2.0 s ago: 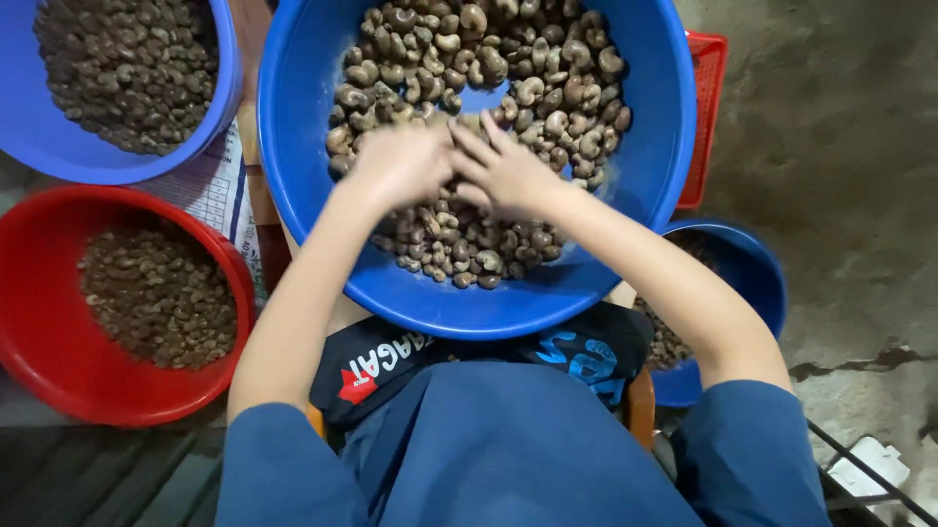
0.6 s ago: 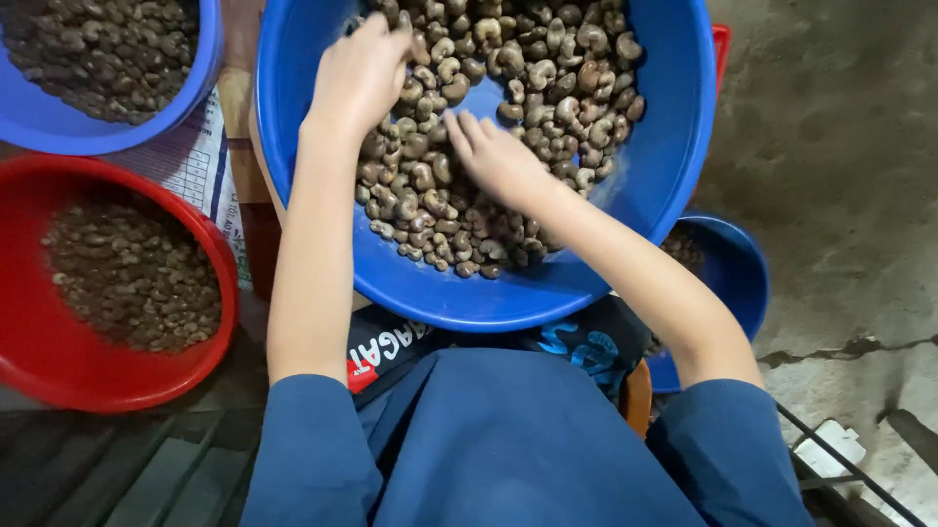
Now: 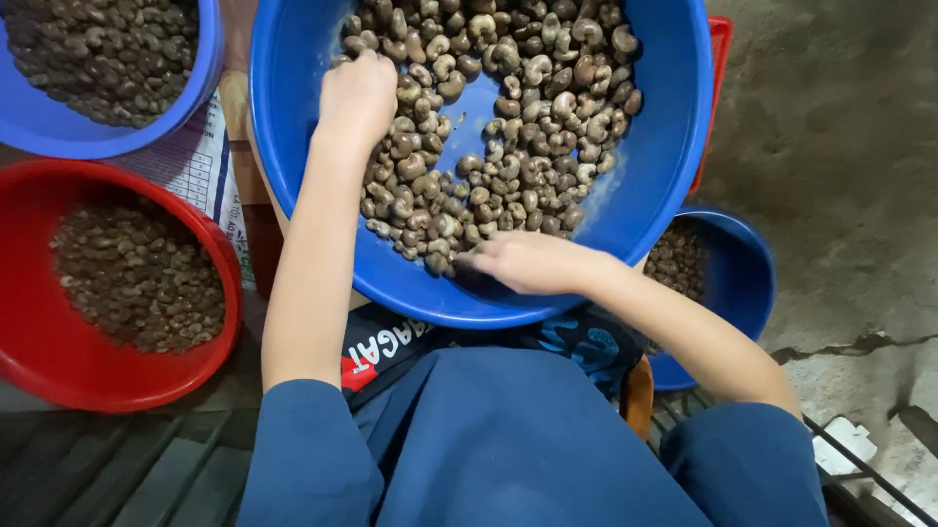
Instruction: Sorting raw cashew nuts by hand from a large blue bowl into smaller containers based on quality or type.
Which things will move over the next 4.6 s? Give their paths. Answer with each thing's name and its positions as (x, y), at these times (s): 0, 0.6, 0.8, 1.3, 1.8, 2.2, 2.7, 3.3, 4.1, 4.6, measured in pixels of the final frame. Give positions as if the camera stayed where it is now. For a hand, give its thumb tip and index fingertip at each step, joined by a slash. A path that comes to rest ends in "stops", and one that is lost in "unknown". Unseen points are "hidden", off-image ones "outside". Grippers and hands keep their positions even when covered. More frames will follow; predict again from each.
handful of raw cashews: hidden hidden hidden (567, 91) (557, 85) (549, 80) (565, 81) hidden hidden hidden
handful of raw cashews: hidden hidden hidden hidden (454, 67) (441, 64) (421, 60) (391, 55) hidden hidden
left hand: (373, 89)/(373, 81) (471, 160)/(473, 139) (469, 145)/(466, 127) (493, 124)/(494, 90) (454, 28)/(469, 36) (453, 143)/(433, 156) (472, 158)/(449, 159) outside/(403, 41) (817, 118)/(797, 94) (447, 81)/(404, 25)
right hand: (491, 264)/(464, 252) (525, 142)/(514, 138) (520, 151)/(520, 139) (551, 56)/(552, 76) (480, 162)/(470, 143) (540, 85)/(532, 78) (553, 36)/(552, 64) (465, 164)/(449, 146) (820, 112)/(813, 106) (794, 34)/outside

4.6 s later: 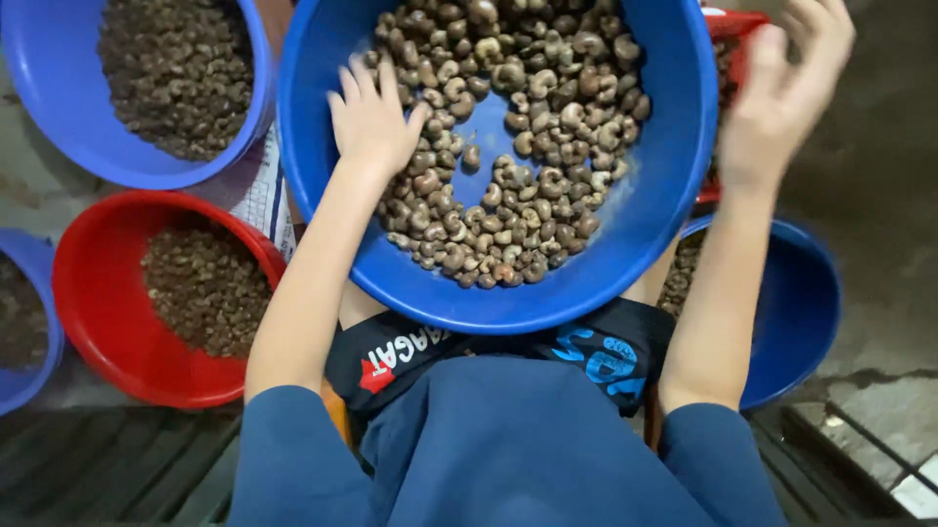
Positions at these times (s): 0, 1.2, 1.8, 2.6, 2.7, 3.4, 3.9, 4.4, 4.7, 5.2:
left hand: (435, 109)/(394, 62) (382, 94)/(380, 81) (380, 80)/(372, 43) (374, 92)/(373, 56) (373, 91)/(373, 57) (377, 100)/(382, 59) (376, 99)/(384, 54) (412, 118)/(410, 119) (414, 133)/(408, 126) (449, 76)/(437, 32)
right hand: (755, 46)/(779, 3) (461, 254)/(451, 230) (418, 188)/(421, 126) (475, 83)/(471, 48) (469, 53)/(480, 10) (433, 247)/(420, 204) (505, 113)/(526, 55) (453, 228)/(458, 183) (463, 152)/(454, 127) (451, 191)/(442, 170)

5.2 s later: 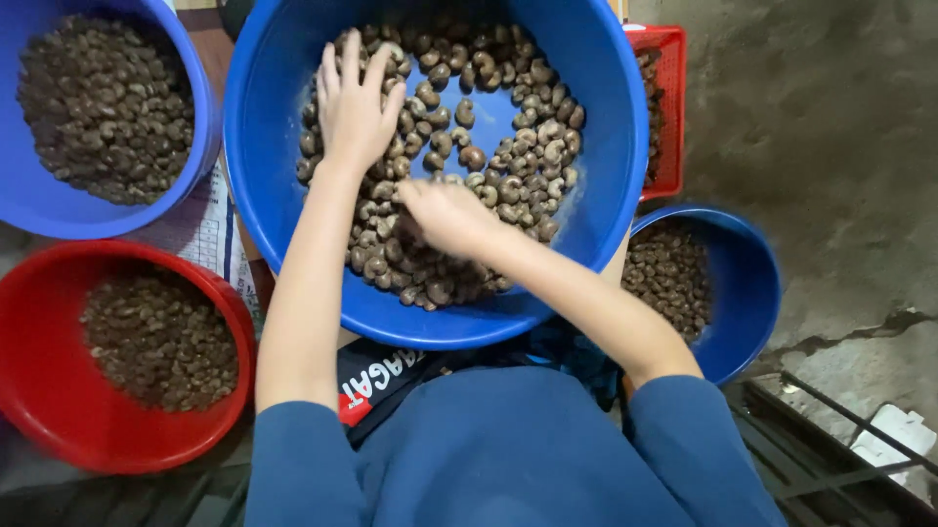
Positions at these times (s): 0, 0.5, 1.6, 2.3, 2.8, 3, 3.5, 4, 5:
left hand: (406, 91)/(391, 51) (502, 195)/(501, 155) (386, 80)/(389, 55) outside/(306, 9) (355, 91)/(357, 88) (364, 87)/(356, 89) (390, 61)/(380, 55) (409, 65)/(390, 37) (388, 68)/(367, 49)
right hand: (420, 202)/(409, 182) (618, 159)/(609, 151) (445, 74)/(440, 51) (420, 38)/(433, 28) (418, 57)/(441, 43) (428, 65)/(443, 44) outside/(456, 17) (507, 25)/(501, 10) (428, 237)/(410, 228)

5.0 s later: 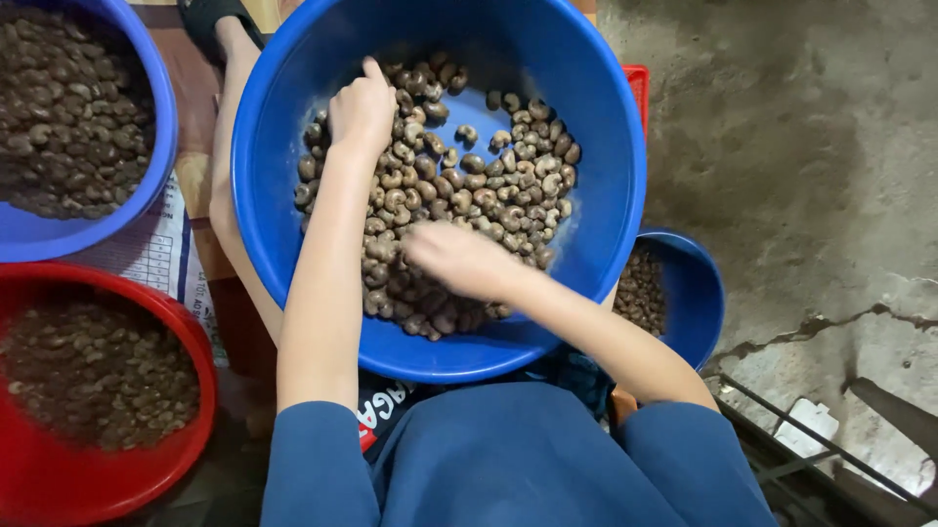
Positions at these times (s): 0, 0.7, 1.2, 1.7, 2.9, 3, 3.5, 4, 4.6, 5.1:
handful of raw cashews: hidden (418, 71) (426, 99) hidden (409, 69) (413, 76) (430, 101) hidden hidden hidden
handful of raw cashews: hidden hidden hidden hidden hidden hidden (611, 95) (557, 93) hidden hidden
left hand: (386, 87)/(365, 68) (404, 36)/(429, 66) (445, 58)/(453, 69) (434, 136)/(426, 129) (427, 39)/(425, 33) (409, 28)/(418, 52) (448, 57)/(437, 89) (459, 188)/(452, 179) (492, 162)/(487, 157) (417, 176)/(423, 170)
right hand: (429, 250)/(412, 241) (428, 255)/(412, 218) (487, 130)/(474, 101) (483, 110)/(493, 102) (498, 162)/(509, 142) (501, 152)/(518, 143) (628, 76)/(603, 72) (553, 99)/(542, 87) (590, 112)/(586, 88) (539, 163)/(541, 156)

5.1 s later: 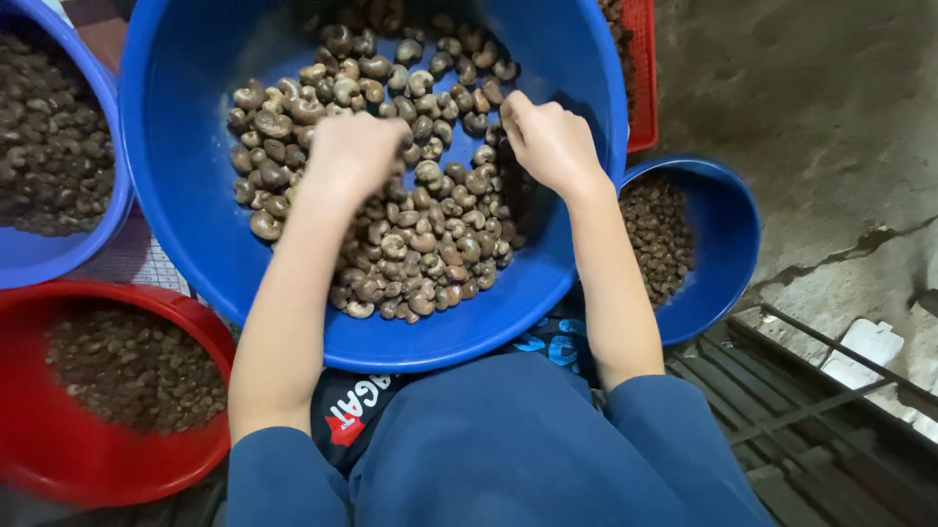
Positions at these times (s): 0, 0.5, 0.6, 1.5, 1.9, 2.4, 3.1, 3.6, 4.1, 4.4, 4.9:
handful of raw cashews: hidden hidden hidden (457, 140) (463, 74) hidden hidden hidden hidden hidden hidden
handful of raw cashews: hidden hidden hidden (685, 114) (630, 97) (644, 112) hidden hidden hidden hidden hidden
left hand: (381, 155)/(388, 146) (439, 187)/(442, 176) (438, 192)/(439, 179) (489, 159)/(472, 170) (480, 48)/(477, 65) (597, 78)/(576, 87) (546, 137)/(540, 129) (448, 140)/(452, 139) (401, 116)/(412, 126) (399, 187)/(413, 191) (438, 288)/(414, 284)
right hand: (512, 122)/(514, 113) (521, 149)/(517, 109) (513, 144)/(518, 116) (709, 90)/(691, 94) (597, 94)/(601, 64) (661, 74)/(637, 78) (706, 61)/(693, 49) (504, 188)/(498, 183) (487, 225)/(482, 200) (457, 231)/(419, 215) (467, 109)/(451, 96)

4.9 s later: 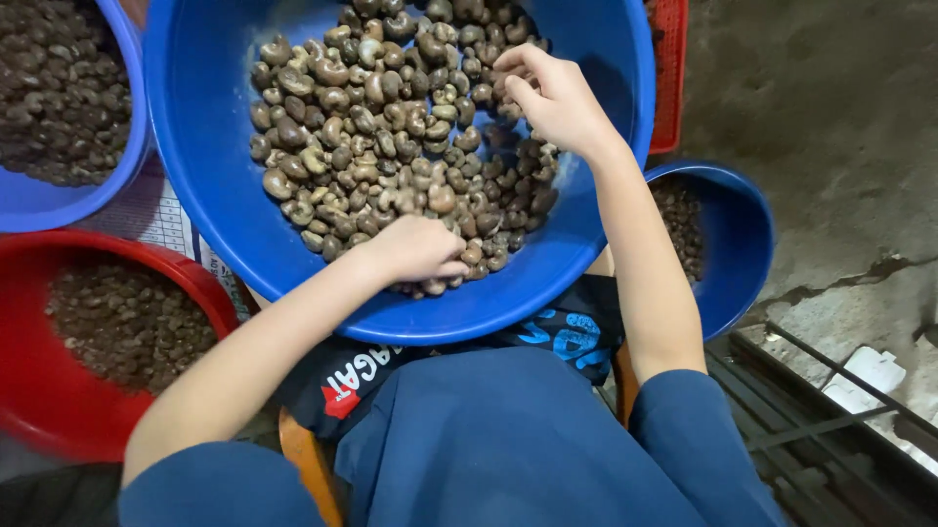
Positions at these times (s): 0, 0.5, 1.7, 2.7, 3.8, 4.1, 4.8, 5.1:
left hand: (460, 267)/(436, 262) (389, 90)/(385, 93) (396, 94)/(395, 91) (381, 104)/(398, 97) (383, 133)/(376, 125) (355, 103)/(347, 96) (339, 93)/(333, 90) (342, 99)/(343, 98)
right hand: (514, 83)/(498, 69) (499, 195)/(489, 211) (435, 170)/(410, 144) (447, 117)/(440, 104) (464, 233)/(428, 251) (440, 146)/(405, 139) (413, 158)/(365, 145) (415, 208)/(412, 193)

